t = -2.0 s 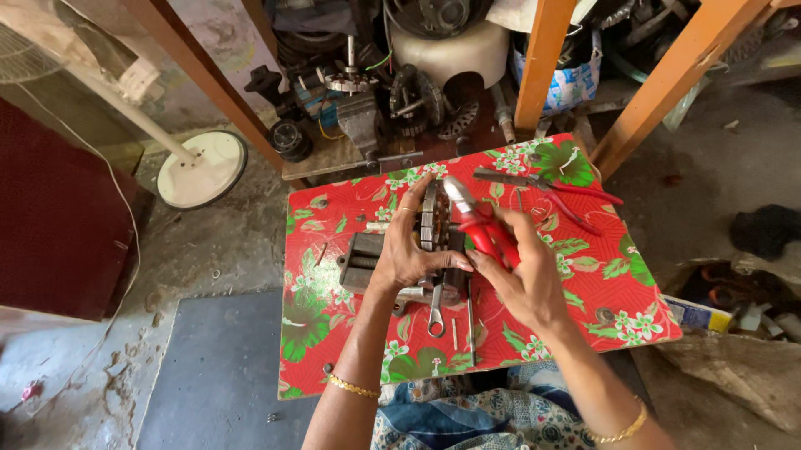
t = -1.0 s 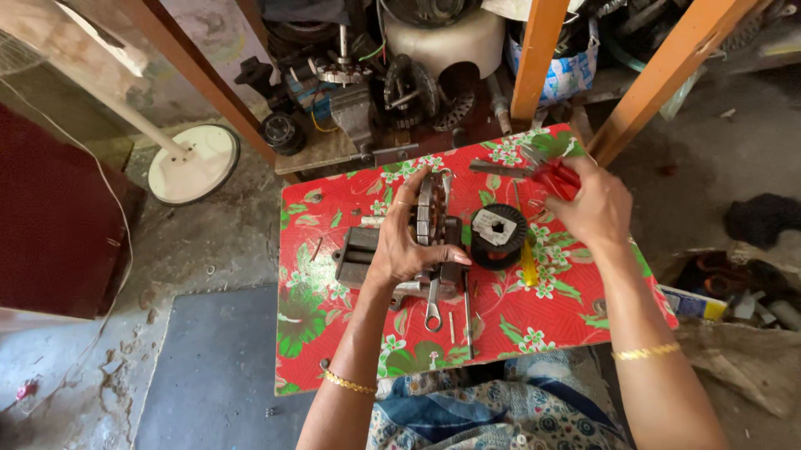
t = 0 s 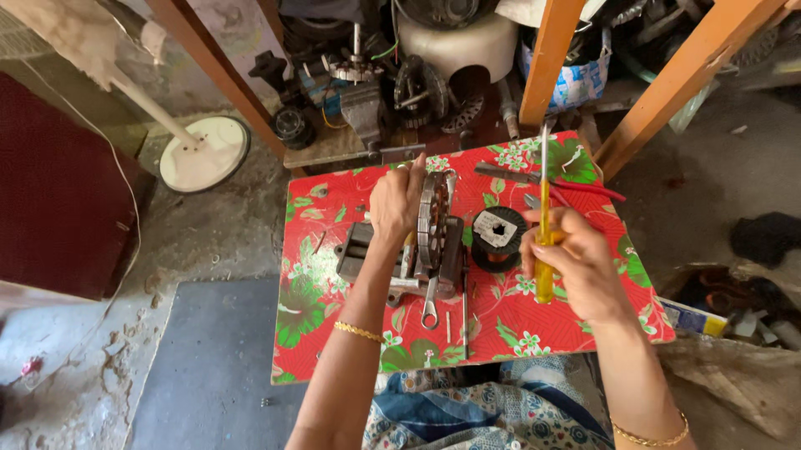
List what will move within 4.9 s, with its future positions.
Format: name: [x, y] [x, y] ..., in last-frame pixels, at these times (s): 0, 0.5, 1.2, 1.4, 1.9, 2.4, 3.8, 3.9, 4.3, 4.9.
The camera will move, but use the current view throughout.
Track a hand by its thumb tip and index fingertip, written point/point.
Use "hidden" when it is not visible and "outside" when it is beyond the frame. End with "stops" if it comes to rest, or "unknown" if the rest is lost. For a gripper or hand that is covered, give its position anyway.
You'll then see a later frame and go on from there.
yellow-handled screwdriver: [544, 225] [535, 245] [537, 205] [531, 196] [524, 210] [546, 223] [527, 242] [545, 236] [539, 243] [534, 238]
right hand: [540, 248]/[530, 226] [500, 239]/[484, 218] [509, 214]/[481, 199] [506, 207]/[478, 196] [501, 214]/[478, 207] [511, 221]/[495, 209] [494, 232]/[468, 216] [510, 230]/[483, 213] [505, 245]/[473, 228] [505, 248]/[469, 227]

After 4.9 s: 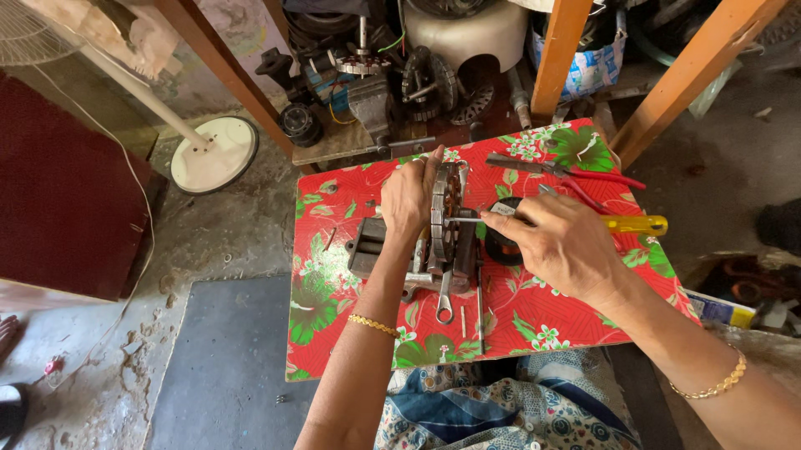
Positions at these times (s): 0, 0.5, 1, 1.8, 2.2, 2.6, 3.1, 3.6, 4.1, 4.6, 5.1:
left hand: [439, 151]/[433, 163] [439, 152]/[433, 161] [441, 151]/[435, 166] [439, 153]/[426, 179] [423, 152]/[420, 157] [414, 203]/[405, 182] [405, 222]/[399, 210] [420, 226]/[426, 233] [419, 239]/[418, 232] [428, 232]/[428, 225] [445, 229]/[453, 223]
right hand: [524, 235]/[486, 214] [517, 235]/[484, 216] [521, 223]/[495, 211] [487, 152]/[481, 142] [472, 172]/[471, 166] [469, 180]/[477, 184] [465, 174]/[476, 190] [465, 176]/[480, 198] [465, 176]/[482, 202] [467, 176]/[483, 205] [465, 177]/[480, 200]

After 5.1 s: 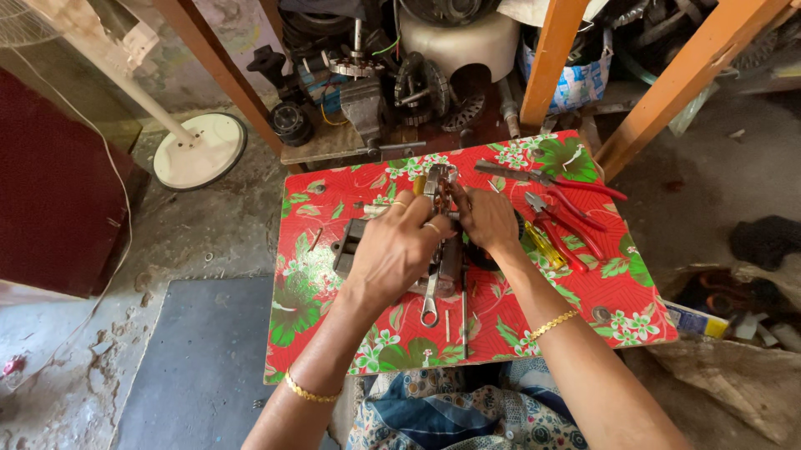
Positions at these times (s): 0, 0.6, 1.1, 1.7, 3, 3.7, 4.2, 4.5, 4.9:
thin copper wire: hidden hidden hidden [447, 200] [446, 207] [429, 207] [424, 233] [418, 245] [434, 241]
left hand: [432, 236]/[440, 231] [412, 229]/[420, 220] [419, 234]/[424, 226] [443, 201]/[438, 194] [431, 206]/[417, 214] [397, 202]/[386, 212] [400, 243]/[395, 256] [410, 244]/[403, 260] [407, 251]/[406, 264]
right hand: [454, 186]/[468, 209] [456, 188]/[472, 214] [456, 186]/[470, 209] [458, 188]/[468, 208] [460, 207]/[466, 203] [457, 210]/[460, 206] [458, 233]/[453, 218] [425, 275]/[428, 249] [451, 234]/[462, 233]

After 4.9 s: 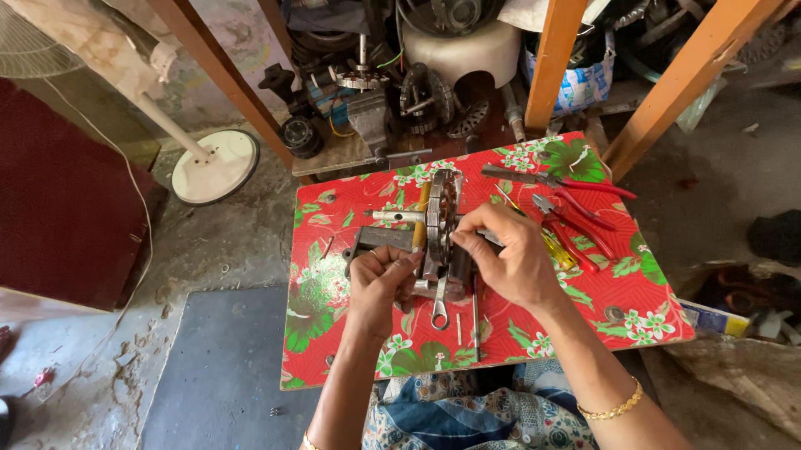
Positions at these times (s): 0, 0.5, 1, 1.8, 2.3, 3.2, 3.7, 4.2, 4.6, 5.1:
thin copper wire: [438, 244] [445, 261] [428, 232] [471, 231] [484, 216] [476, 224] [476, 224] [481, 212] [454, 218] [463, 221]
left hand: [412, 255]/[411, 268] [468, 286]/[462, 296] [406, 256]/[405, 203] [452, 229]/[419, 192] [449, 212]/[429, 194] [445, 213]/[424, 192] [446, 215]/[425, 195] [446, 218]/[425, 198] [451, 246]/[405, 215] [459, 252]/[424, 228]
right hand: [454, 237]/[464, 235] [427, 241]/[430, 246] [437, 238]/[438, 236] [482, 234]/[482, 238] [499, 218]/[504, 225] [482, 220]/[496, 234] [483, 221]/[497, 234] [491, 207]/[503, 215] [458, 227]/[456, 210] [470, 220]/[477, 224]

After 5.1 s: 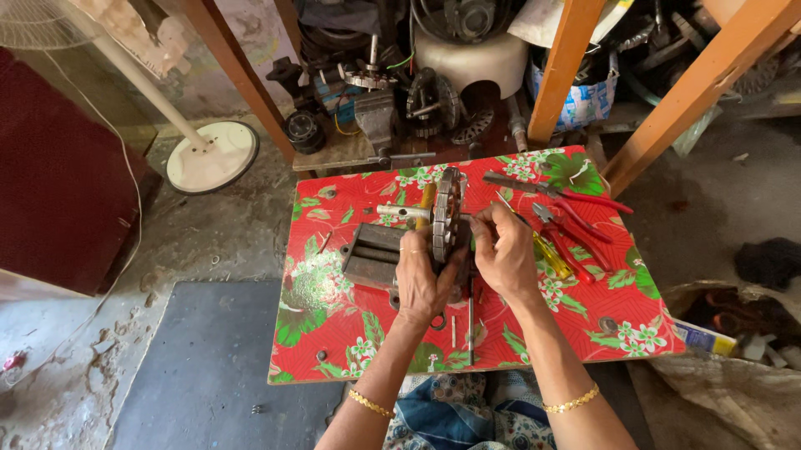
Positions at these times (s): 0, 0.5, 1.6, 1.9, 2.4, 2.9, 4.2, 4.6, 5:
thin copper wire: [468, 220] [484, 222] [500, 204] [493, 202] [512, 190] [520, 167] [502, 177] [480, 196] [469, 199]
left hand: [461, 250]/[428, 225] [466, 241]/[473, 215] [472, 225]/[470, 216] [473, 221]/[471, 213] [471, 219]/[470, 212] [472, 219]/[470, 212] [476, 207]/[470, 207] [470, 173]/[465, 177] [479, 177]/[477, 178]
right hand: [475, 219]/[482, 223] [487, 226]/[493, 235] [515, 200]/[523, 237] [508, 207]/[526, 220] [541, 172]/[546, 172] [563, 130]/[584, 134] [534, 139]/[576, 68] [490, 213]/[536, 169] [462, 215]/[469, 198]

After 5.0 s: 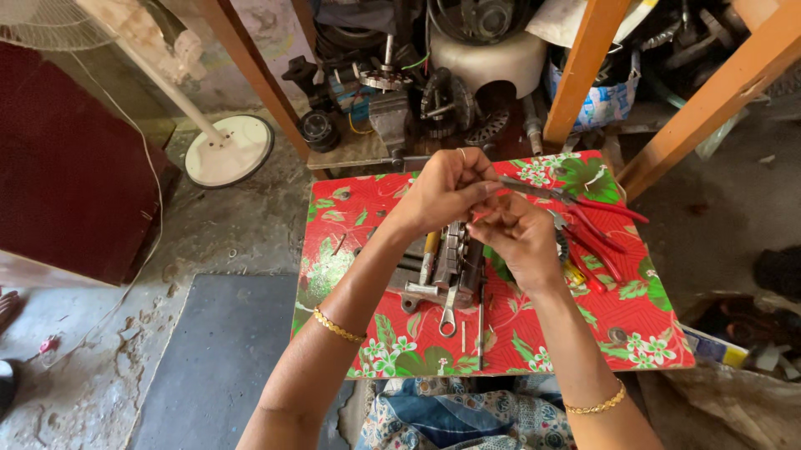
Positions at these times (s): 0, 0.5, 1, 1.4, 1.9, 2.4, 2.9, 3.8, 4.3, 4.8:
thin copper wire: [482, 206] [474, 211] [463, 205] [467, 222] [516, 233] [490, 235] [466, 234] [487, 254] [492, 248] [489, 244]
left hand: [492, 185]/[490, 186] [478, 182]/[472, 184] [446, 178]/[445, 183] [440, 212]/[435, 214] [440, 234]/[439, 230] [434, 236]/[439, 229] [439, 240]/[439, 227] [471, 221]/[449, 209] [468, 220]/[447, 228] [474, 222]/[448, 217]
right hand: [474, 222]/[482, 204] [477, 230]/[478, 228] [478, 228]/[478, 227] [498, 229]/[502, 231] [599, 240]/[611, 257] [559, 218]/[568, 200] [489, 236]/[498, 245] [498, 253]/[507, 260] [498, 249]/[509, 253] [500, 244]/[507, 247]

